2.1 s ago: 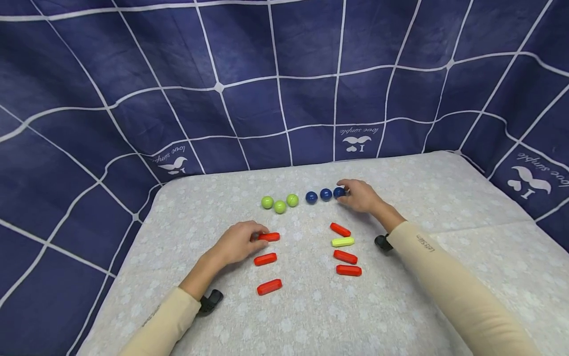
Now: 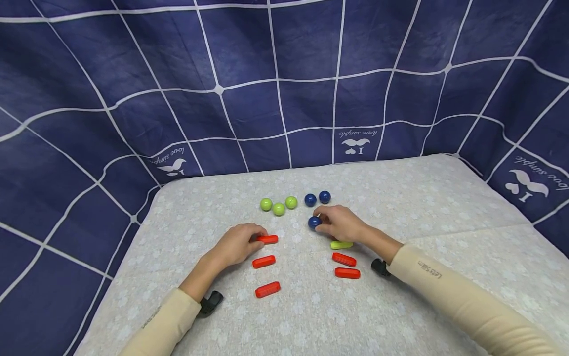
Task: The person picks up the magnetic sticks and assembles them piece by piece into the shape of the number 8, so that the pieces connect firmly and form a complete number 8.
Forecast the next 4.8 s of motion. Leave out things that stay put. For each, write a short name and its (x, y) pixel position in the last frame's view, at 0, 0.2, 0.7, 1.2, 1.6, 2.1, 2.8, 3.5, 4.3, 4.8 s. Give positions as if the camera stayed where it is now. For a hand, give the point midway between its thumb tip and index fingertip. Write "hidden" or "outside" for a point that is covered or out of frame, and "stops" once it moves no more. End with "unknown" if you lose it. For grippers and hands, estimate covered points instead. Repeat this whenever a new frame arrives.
red magnetic stick: (268, 239) (268, 239) (268, 239) (271, 231) (284, 228) (297, 225) stops
left hand: (261, 245) (261, 244) (261, 244) (265, 237) (278, 232) (291, 231) (294, 228) (291, 228) (263, 202) (263, 204)

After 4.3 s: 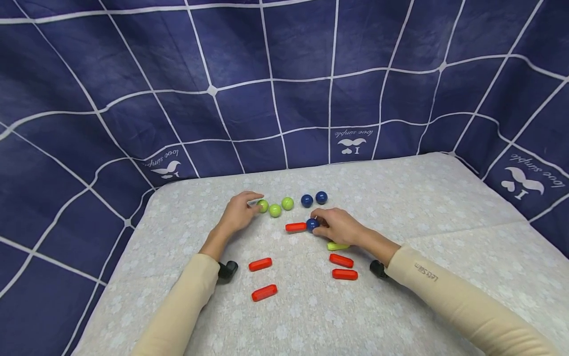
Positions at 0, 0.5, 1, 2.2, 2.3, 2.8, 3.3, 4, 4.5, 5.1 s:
lime green magnetic ball: (262, 206) (262, 206) (261, 207) (278, 232) stops
left hand: (258, 203) (259, 206) (257, 205) (274, 236) (275, 236) (275, 234) (275, 232) (271, 233) (260, 258) (255, 273)

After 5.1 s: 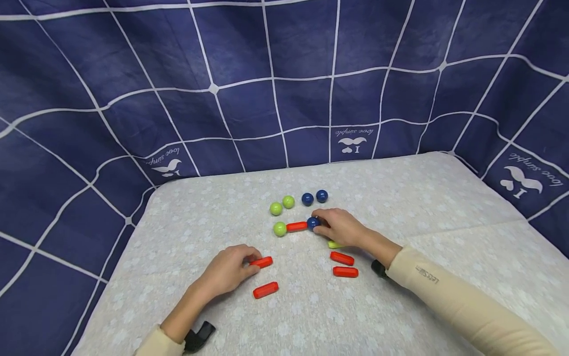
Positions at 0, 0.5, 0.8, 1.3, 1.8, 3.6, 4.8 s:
red magnetic stick: (261, 263) (261, 263) (262, 263) (265, 247) (270, 242) (279, 244) (279, 244)
left hand: (256, 270) (256, 270) (256, 270) (258, 252) (263, 244) (275, 246) (264, 232)

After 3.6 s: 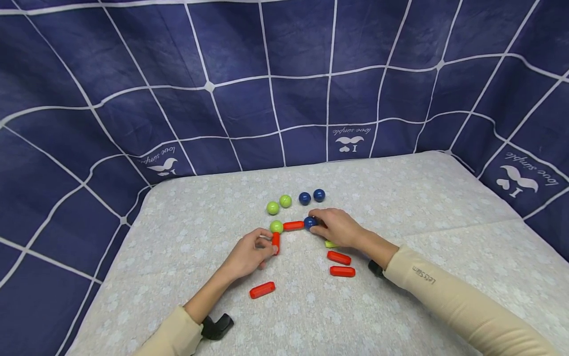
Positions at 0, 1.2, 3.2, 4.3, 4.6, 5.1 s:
lime green magnetic ball: (273, 208) (273, 208) (271, 208) (275, 260) stops
left hand: (271, 246) (261, 232) (267, 210) (272, 265) stops

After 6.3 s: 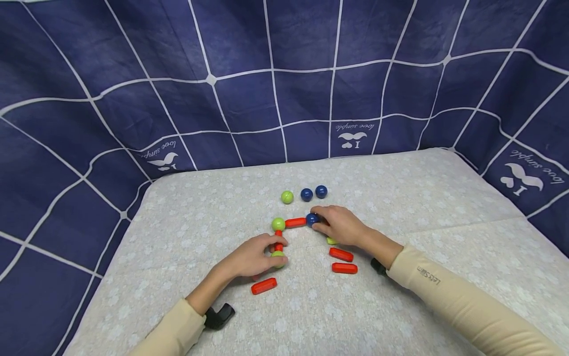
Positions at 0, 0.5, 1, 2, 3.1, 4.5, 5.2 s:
yellow-green magnetic stick: (332, 241) (332, 241) (332, 241) (332, 241) (338, 239) (301, 255) (299, 256)

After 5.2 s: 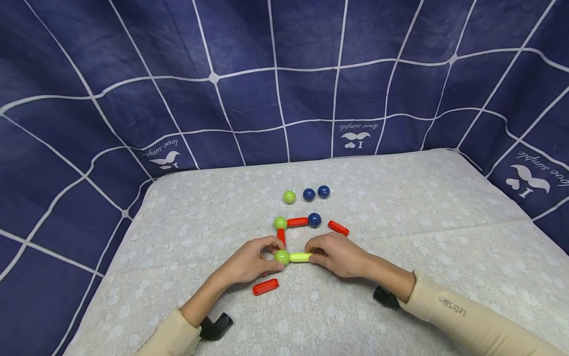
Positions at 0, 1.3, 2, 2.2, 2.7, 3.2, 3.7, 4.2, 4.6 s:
blue magnetic ball: (324, 192) (324, 192) (323, 191) (323, 191) (325, 193) (325, 217) (323, 245) (320, 253) (320, 253)
right hand: (305, 264) (326, 195) (320, 191) (320, 191) (321, 192) (323, 220) (322, 251) (318, 259) (319, 259)

